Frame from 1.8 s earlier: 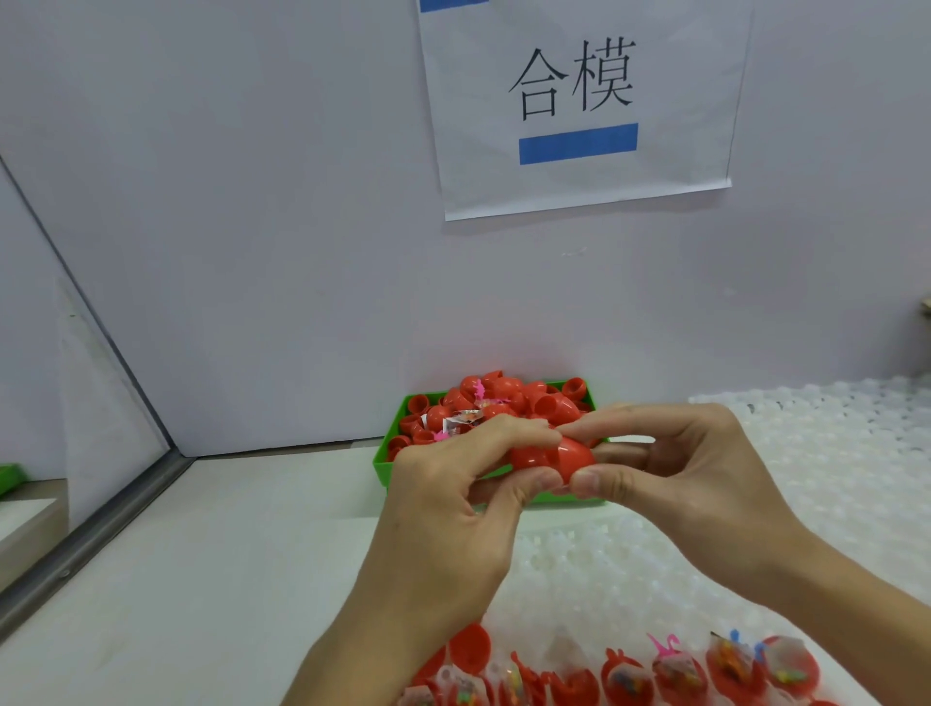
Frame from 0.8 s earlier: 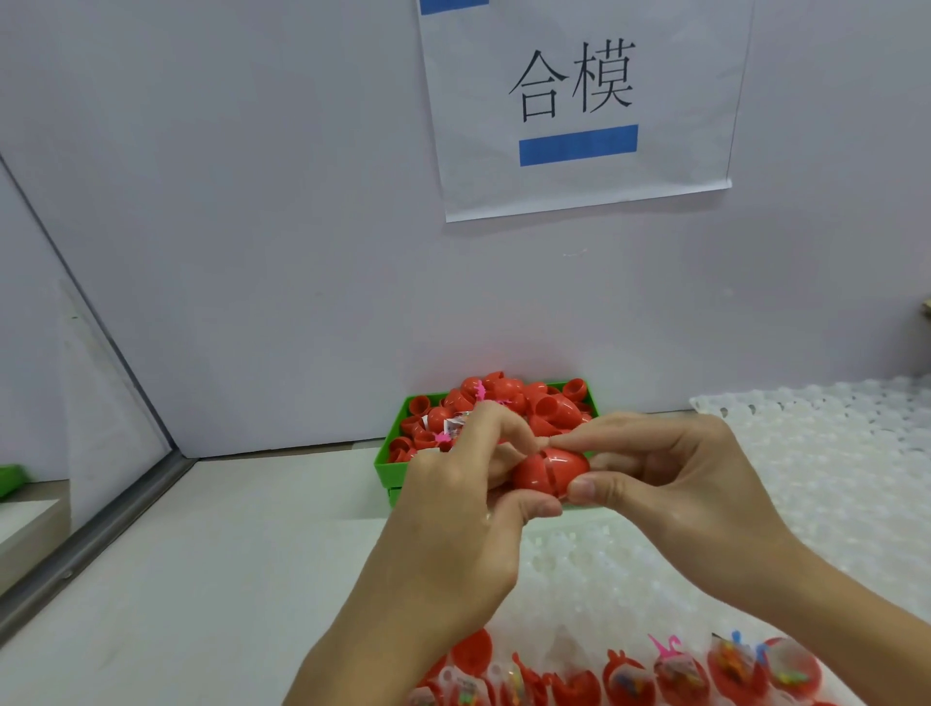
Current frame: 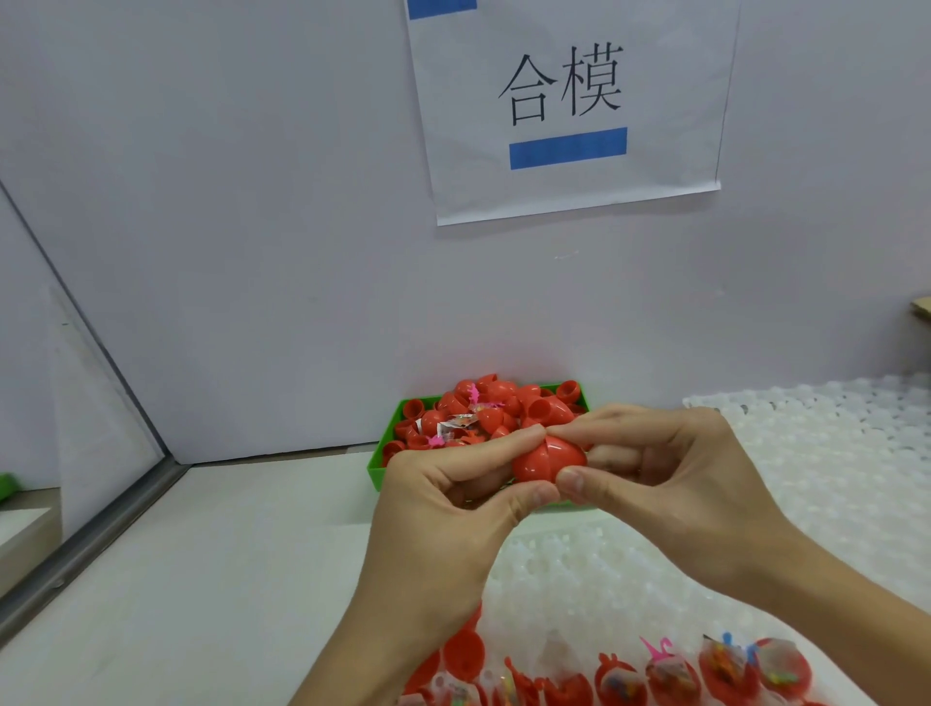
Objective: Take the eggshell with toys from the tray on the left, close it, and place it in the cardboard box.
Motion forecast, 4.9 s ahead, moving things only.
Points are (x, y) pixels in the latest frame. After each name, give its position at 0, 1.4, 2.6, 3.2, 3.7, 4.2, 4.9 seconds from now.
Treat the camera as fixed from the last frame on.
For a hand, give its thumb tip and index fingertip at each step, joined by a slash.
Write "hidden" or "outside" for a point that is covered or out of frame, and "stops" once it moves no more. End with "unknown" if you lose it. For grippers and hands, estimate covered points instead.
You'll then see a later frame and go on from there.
red plastic toy eggshell: (548, 460) (546, 467) (545, 489) (540, 481) (545, 496) (551, 502) (535, 461)
left hand: (562, 496)/(554, 429) (555, 481)/(553, 433) (596, 526)/(563, 452) (585, 526)/(570, 441) (562, 530)/(568, 457) (553, 527)/(579, 461) (522, 478)/(532, 416)
right hand: (561, 480)/(542, 435) (559, 482)/(536, 448) (537, 497)/(512, 456) (561, 485)/(514, 450) (559, 483)/(503, 465) (550, 497)/(503, 461) (556, 475)/(534, 431)

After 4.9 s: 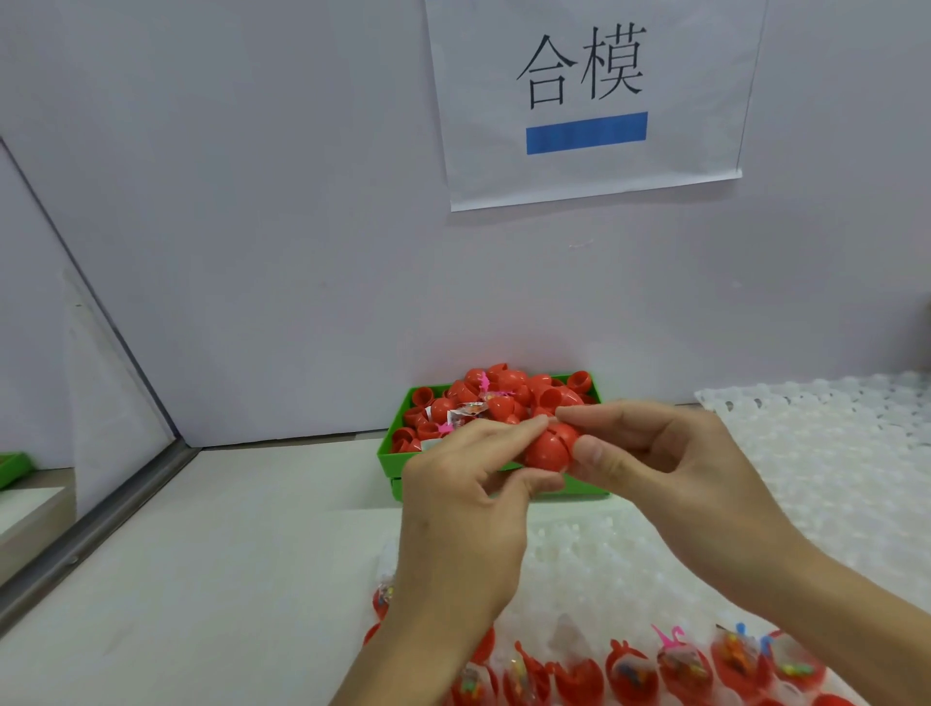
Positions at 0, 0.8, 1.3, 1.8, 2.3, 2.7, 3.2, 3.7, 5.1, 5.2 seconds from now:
red plastic toy eggshell: (551, 447) (557, 457) (559, 463) (556, 471) (556, 476) (554, 461) (488, 354) (460, 326) hidden hidden
left hand: (536, 464)/(548, 402) (563, 472)/(558, 420) (554, 479)/(570, 441) (547, 482)/(568, 445) (553, 489)/(569, 452) (560, 479)/(560, 423) (487, 344)/(485, 349) (455, 302)/(431, 329) (411, 595)/(436, 574) (424, 576)/(436, 561)
right hand: (574, 460)/(551, 416) (566, 466)/(561, 438) (566, 476)/(565, 457) (564, 479)/(557, 455) (569, 486)/(555, 467) (572, 470)/(563, 441) (494, 365)/(479, 350) (466, 324)/(476, 338) unknown

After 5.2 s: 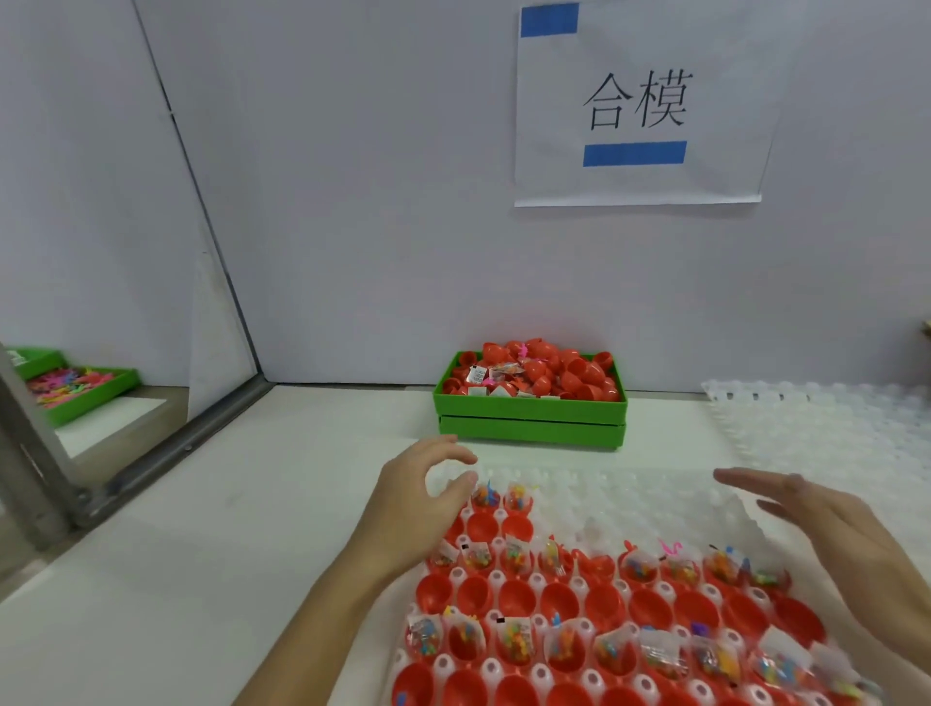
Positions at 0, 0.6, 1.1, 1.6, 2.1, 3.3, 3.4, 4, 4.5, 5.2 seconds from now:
red plastic toy eggshell: (516, 512) (520, 505) (566, 481) (572, 459) (588, 446) (577, 456) (579, 452) (578, 451) (578, 445) (585, 409)
left hand: (473, 468)/(482, 460) (515, 510)/(525, 486) (557, 480)/(590, 415) (565, 446)/(573, 433) (591, 447)/(587, 426) (587, 422)/(583, 424) (586, 419)/(583, 422) (586, 433)/(589, 421) (586, 425)/(592, 421) (574, 431)/(565, 388)
right hand: (779, 475)/(716, 470) (604, 446)/(581, 445) (575, 478)/(565, 480) (576, 467)/(568, 458) (576, 467)/(572, 454) (584, 437)/(567, 437) (588, 428)/(569, 436) (589, 431)/(567, 436) (592, 446)/(574, 433) (605, 424)/(595, 406)

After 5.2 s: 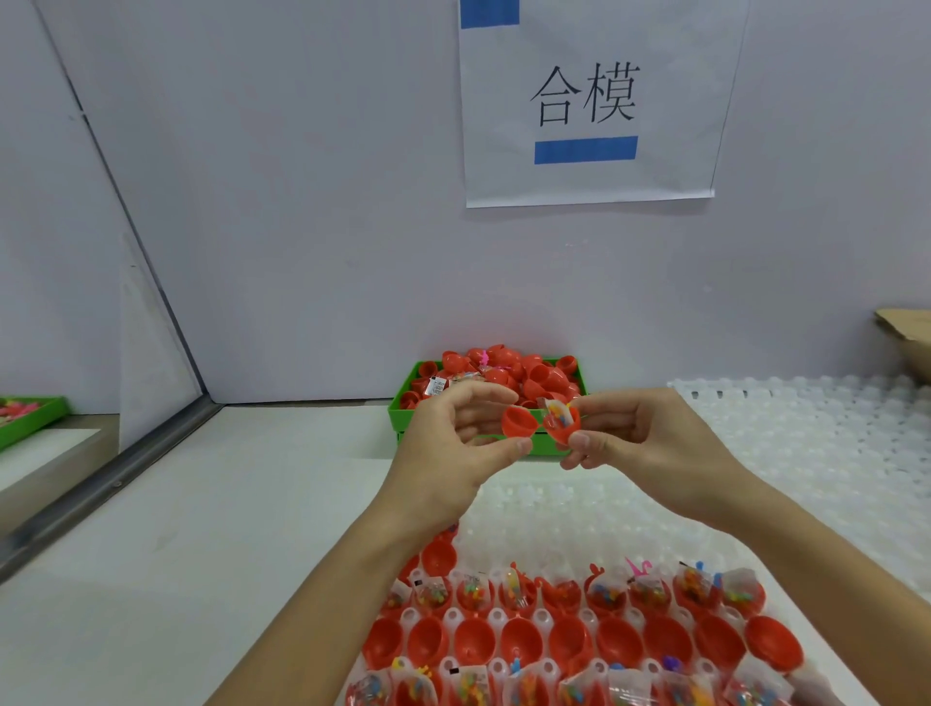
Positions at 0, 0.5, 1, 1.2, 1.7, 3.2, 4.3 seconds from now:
red plastic toy eggshell: (541, 422) (542, 424) (541, 438) (541, 436) (540, 441) (553, 431) (553, 423)
left hand: (531, 446)/(520, 400) (534, 444)/(529, 406) (542, 449)/(535, 418) (560, 438)/(542, 418) (540, 437)/(538, 430) (559, 444)/(559, 402) (561, 435)/(555, 394)
right hand: (563, 437)/(552, 418) (564, 427)/(549, 416) (559, 442)/(541, 429) (554, 440)/(535, 429) (554, 445)/(551, 432) (557, 454)/(558, 415) (568, 434)/(549, 401)

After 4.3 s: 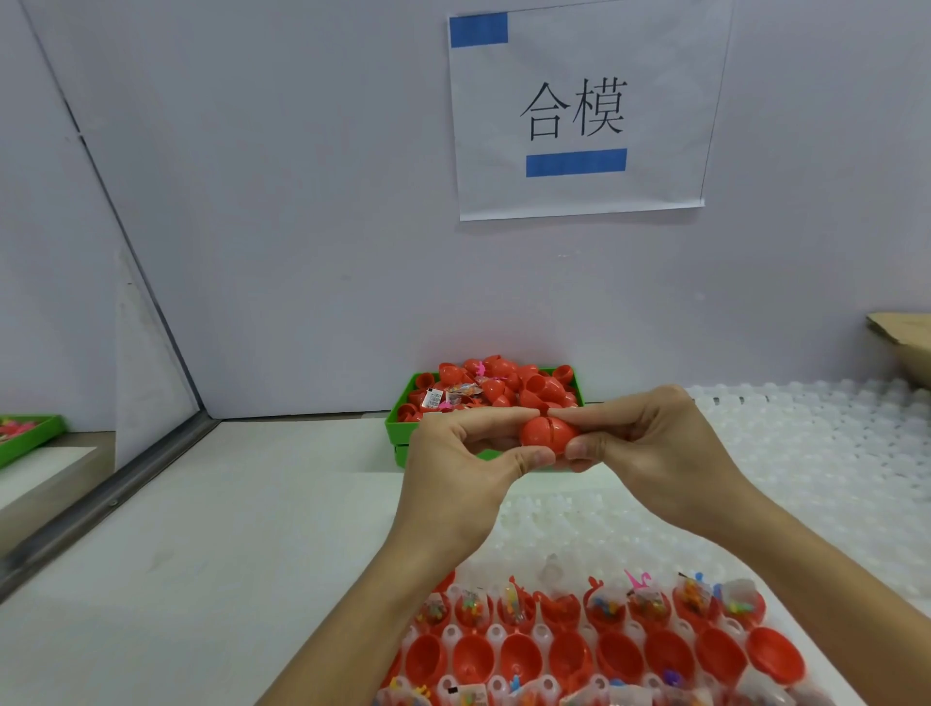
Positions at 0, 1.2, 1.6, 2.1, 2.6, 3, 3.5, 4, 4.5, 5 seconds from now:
red plastic toy eggshell: (548, 435) (546, 445) (537, 439) (548, 455) (537, 436) (536, 439) (534, 415) (537, 417) (537, 399) (539, 412)
left hand: (556, 448)/(549, 406) (553, 464)/(542, 418) (559, 453)/(547, 412) (570, 485)/(572, 415) (554, 461)/(552, 401) (552, 463)/(534, 404) (550, 440)/(539, 366) (524, 444)/(554, 379) (548, 431)/(549, 363) (559, 434)/(547, 371)
right hand: (564, 446)/(544, 414) (568, 450)/(540, 424) (531, 441)/(512, 424) (556, 473)/(542, 370) (542, 456)/(523, 401) (544, 455)/(524, 401) (542, 430)/(519, 399) (541, 430)/(525, 399) (550, 422)/(532, 388) (527, 433)/(519, 430)

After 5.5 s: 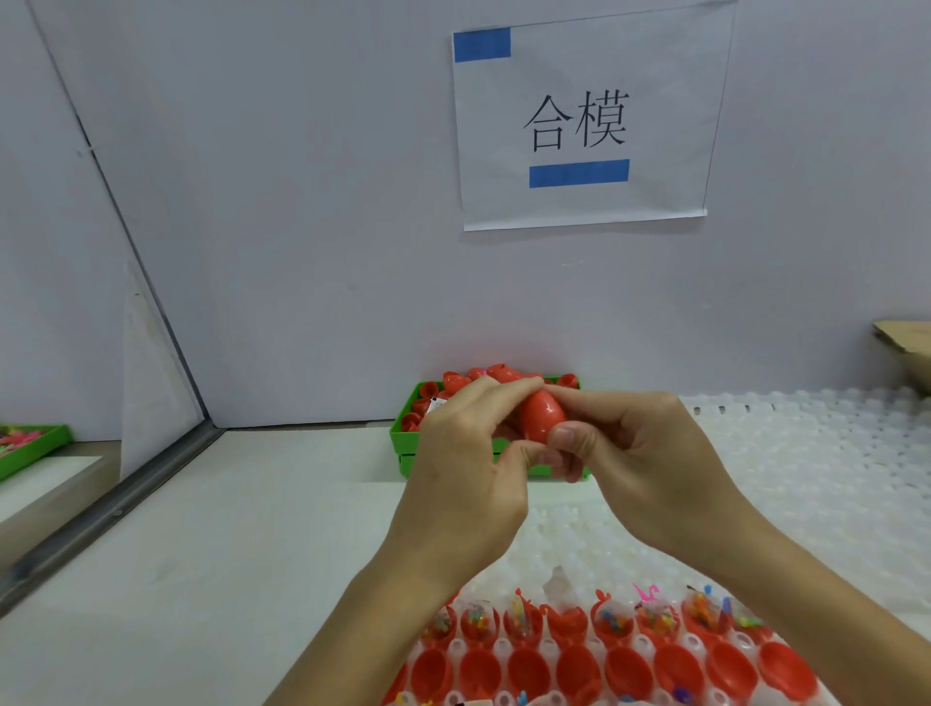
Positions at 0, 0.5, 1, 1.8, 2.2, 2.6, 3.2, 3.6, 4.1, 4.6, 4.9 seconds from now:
red plastic toy eggshell: (541, 416) (545, 416) (547, 401) (541, 426) (546, 404) (555, 424) (544, 419) (563, 405) (548, 397) stops
left hand: (538, 438)/(551, 377) (530, 435)/(543, 369) (552, 437)/(554, 367) (536, 447)/(557, 407) (539, 408)/(551, 404) (573, 440)/(564, 397) (575, 437)/(546, 399) (580, 440)/(557, 383) (553, 403)/(555, 378) (559, 406)/(566, 400) (537, 400)/(574, 411)
right hand: (545, 426)/(521, 391) (544, 420)/(530, 397) (556, 424)/(537, 371) (543, 424)/(524, 412) (566, 412)/(550, 382) (563, 411)/(553, 407) (566, 414)/(546, 397) (587, 406)/(555, 376) (581, 403)/(548, 382) (576, 391)/(558, 398) (574, 388)/(562, 400)

